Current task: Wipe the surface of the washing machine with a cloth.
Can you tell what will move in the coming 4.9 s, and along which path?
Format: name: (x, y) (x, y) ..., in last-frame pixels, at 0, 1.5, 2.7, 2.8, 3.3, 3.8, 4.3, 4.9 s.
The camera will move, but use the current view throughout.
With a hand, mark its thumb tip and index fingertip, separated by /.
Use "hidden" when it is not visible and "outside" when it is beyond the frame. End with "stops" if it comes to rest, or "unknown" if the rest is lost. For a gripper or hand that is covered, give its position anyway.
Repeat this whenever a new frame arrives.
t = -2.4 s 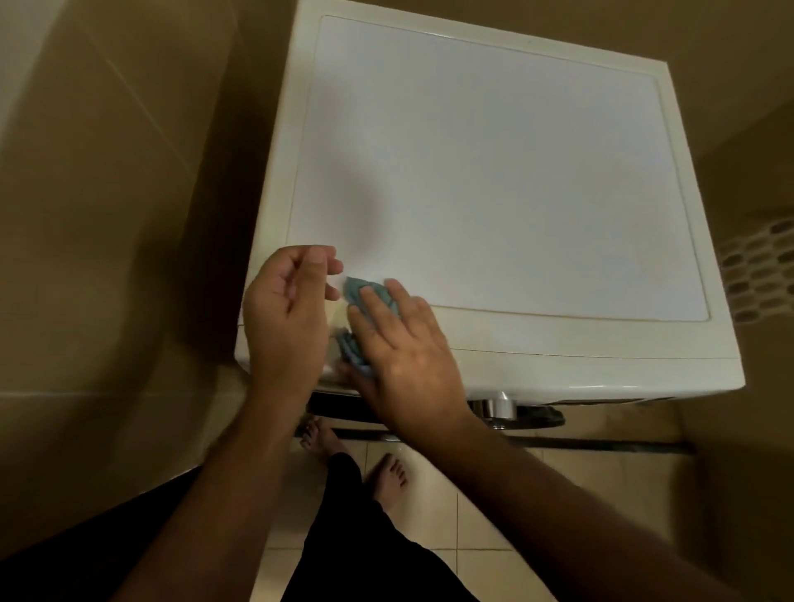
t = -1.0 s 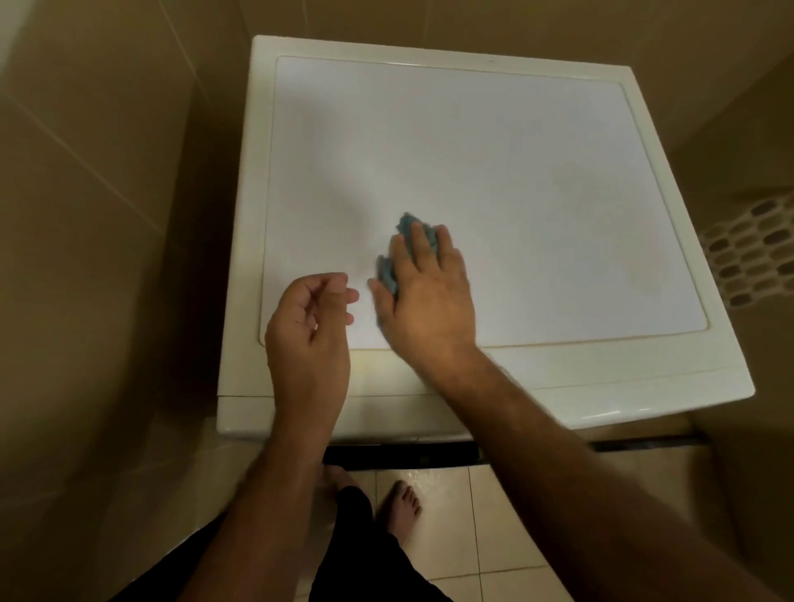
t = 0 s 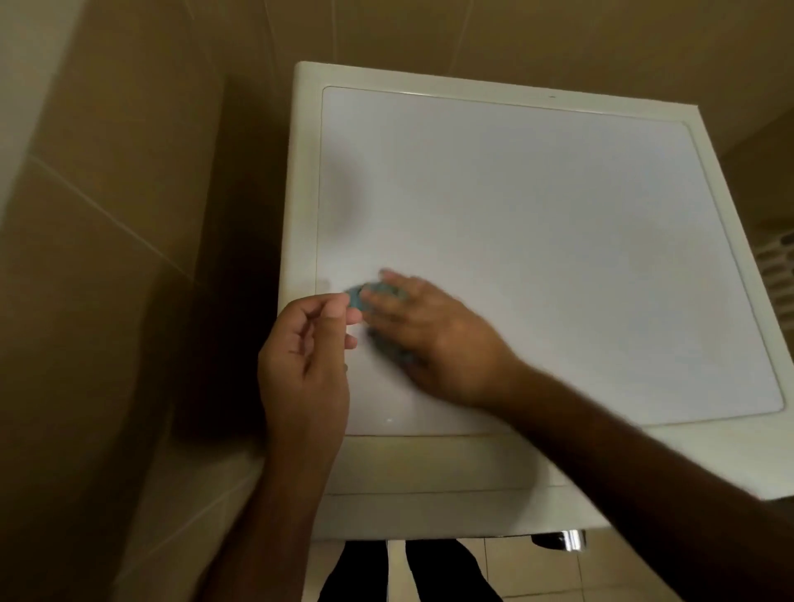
small blue cloth: (378, 313) (372, 230) (355, 71) (383, 72) (522, 82) (485, 105) (484, 131) (465, 170)
left hand: (331, 300)/(349, 295) (377, 242)/(390, 224) (420, 198)/(439, 186) (432, 196)/(452, 182) (484, 196)/(499, 187) (443, 226)/(465, 208) (420, 211)/(428, 197) (410, 237)/(424, 227)
right hand: (387, 341)/(369, 308) (379, 256)/(359, 239) (346, 80)/(339, 65) (374, 77)/(368, 73) (517, 87)/(514, 96) (473, 119)/(473, 123) (474, 143)/(473, 152) (450, 186)/(455, 186)

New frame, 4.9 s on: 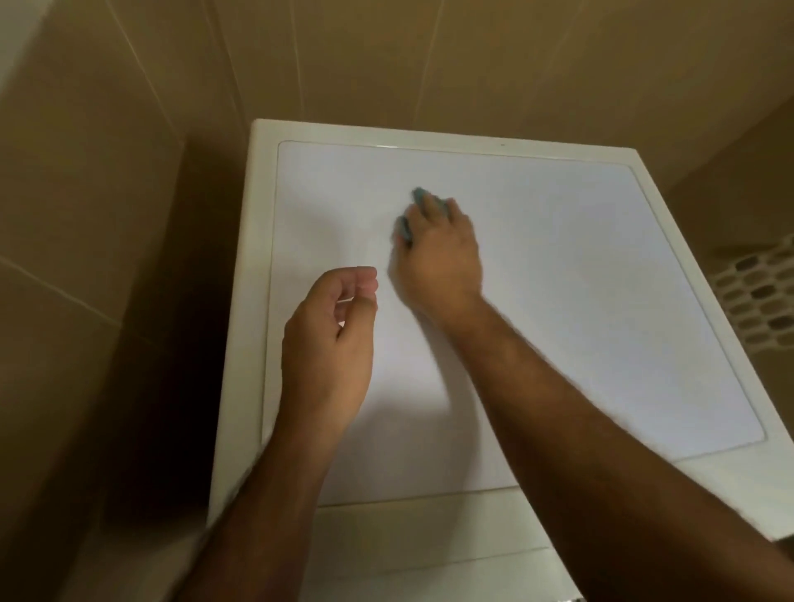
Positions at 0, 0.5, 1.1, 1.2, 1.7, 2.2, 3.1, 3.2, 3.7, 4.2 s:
small blue cloth: (422, 213) (472, 247) (473, 322) (415, 338) (540, 355) (506, 432) (658, 475) (666, 471) (586, 489) (700, 443)
left hand: (362, 283)/(376, 272) (365, 346)/(374, 326) (362, 433)/(373, 407) (377, 442)/(387, 416) (399, 449)/(405, 417) (421, 455)/(435, 427) (503, 494)/(517, 469) (507, 495)/(523, 473) (559, 500)/(577, 487) (624, 496)/(647, 490)
right hand: (407, 229)/(414, 230) (456, 264)/(459, 263) (460, 349)/(456, 337) (399, 378)/(397, 349) (528, 380)/(521, 359) (499, 471)/(483, 430) (645, 506)/(632, 457) (648, 494)/(640, 451) (577, 522)/(567, 479) (675, 464)/(661, 438)

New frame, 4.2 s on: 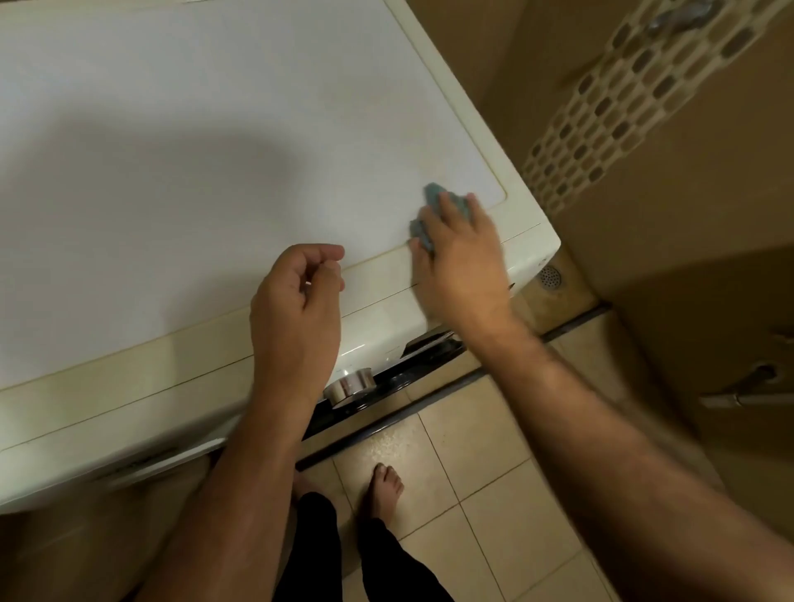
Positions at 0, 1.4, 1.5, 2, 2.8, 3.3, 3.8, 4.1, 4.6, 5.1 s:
small blue cloth: (437, 215) (463, 182) (485, 156) (251, 208) (115, 240) (211, 207) (319, 167) (379, 143) (457, 112) (362, 104)
left hand: (325, 263)/(343, 251) (317, 226)/(329, 214) (306, 224)/(318, 212) (185, 208)/(202, 195) (13, 199)/(35, 188) (160, 182)/(166, 170) (313, 144)/(324, 141) (387, 130)/(391, 128) (451, 118)/(454, 112) (337, 122)/(344, 119)
right hand: (414, 239)/(418, 227) (453, 202)/(446, 183) (475, 177)/(476, 163) (235, 250)/(241, 225) (124, 280)/(105, 249) (193, 244)/(192, 224) (312, 208)/(301, 191) (370, 184)/(360, 163) (455, 136)/(450, 116) (346, 118)/(350, 111)

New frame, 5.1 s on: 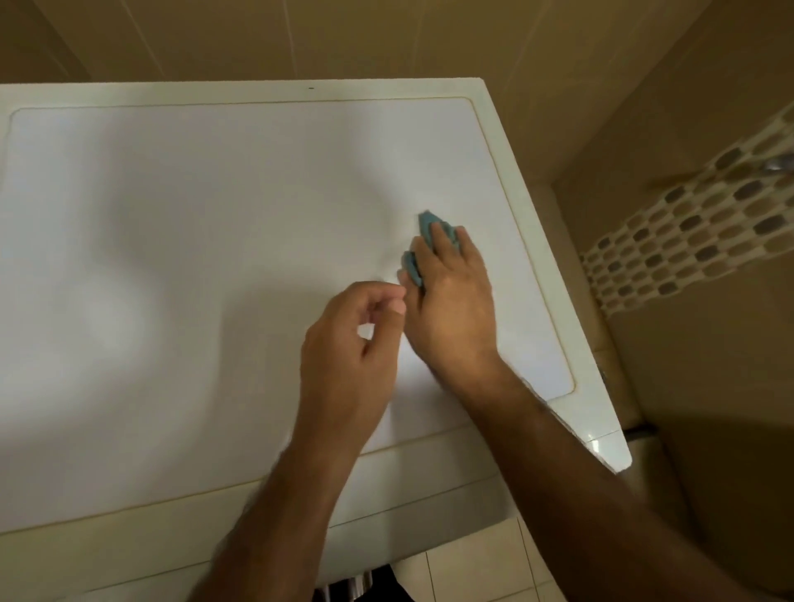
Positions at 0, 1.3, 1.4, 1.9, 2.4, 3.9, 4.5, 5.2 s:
small blue cloth: (429, 246) (102, 267) (98, 282) (259, 208) (475, 188) (353, 137) (271, 120) (265, 100)
left hand: (394, 300)/(403, 292) (5, 261)/(23, 251) outside/(6, 252) (201, 230)/(219, 212) (426, 218)/(437, 213) (231, 149)/(239, 130) (113, 112)/(120, 91) (213, 105)/(217, 93)
right hand: (408, 262)/(415, 244) (101, 316)/(92, 283) (70, 340)/(62, 298) (248, 252)/(245, 231) (466, 205)/(465, 192) (343, 153)/(356, 128) (258, 137)/(275, 134) (247, 118)/(265, 114)

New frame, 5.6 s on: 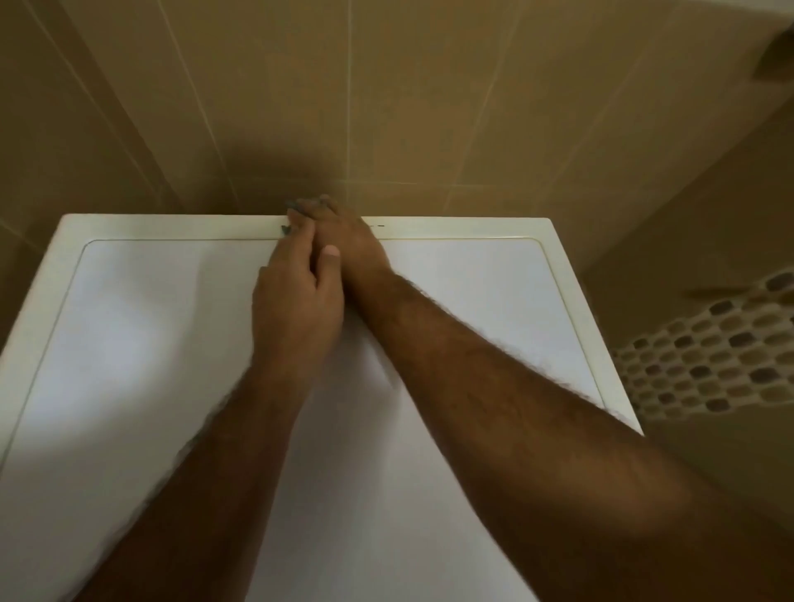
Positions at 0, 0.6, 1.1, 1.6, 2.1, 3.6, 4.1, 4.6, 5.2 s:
small blue cloth: (305, 213) (506, 218) (550, 252) (610, 395) (682, 565) outside outside outside outside
left hand: (327, 241)/(307, 212) (540, 263)/(517, 228) (542, 291)/(522, 259) (609, 452)/(600, 403) outside outside outside outside outside
right hand: (295, 234)/(289, 202) (501, 231)/(499, 218) (557, 254)/(561, 251) (609, 400)/(620, 381) (675, 580)/(685, 545) outside unknown

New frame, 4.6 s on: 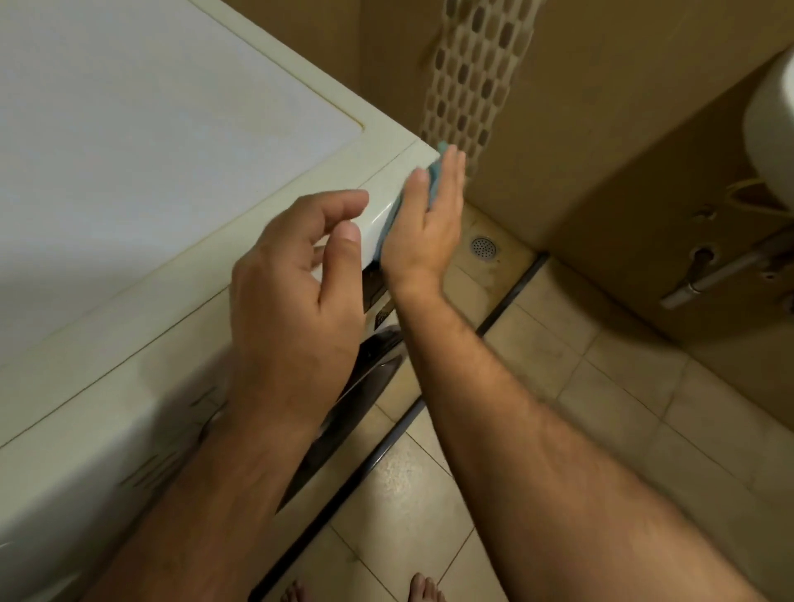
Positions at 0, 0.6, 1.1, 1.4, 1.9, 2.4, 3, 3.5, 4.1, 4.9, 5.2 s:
small blue cloth: (428, 189) (376, 257) (350, 319) (305, 339) (141, 388) (190, 461) (314, 380) (123, 550) outside hidden hidden
left hand: (339, 218)/(359, 189) (328, 250)/(352, 230) (220, 336)/(252, 310) (140, 401)/(178, 366) outside outside outside outside outside unknown
right hand: (423, 175)/(445, 158) (337, 259)/(386, 221) (375, 299)/(394, 294) (316, 300)/(352, 292) (69, 452)/(162, 365) (163, 525)/(177, 466) (321, 385)/(356, 339) (112, 572)/(147, 505) outside unknown

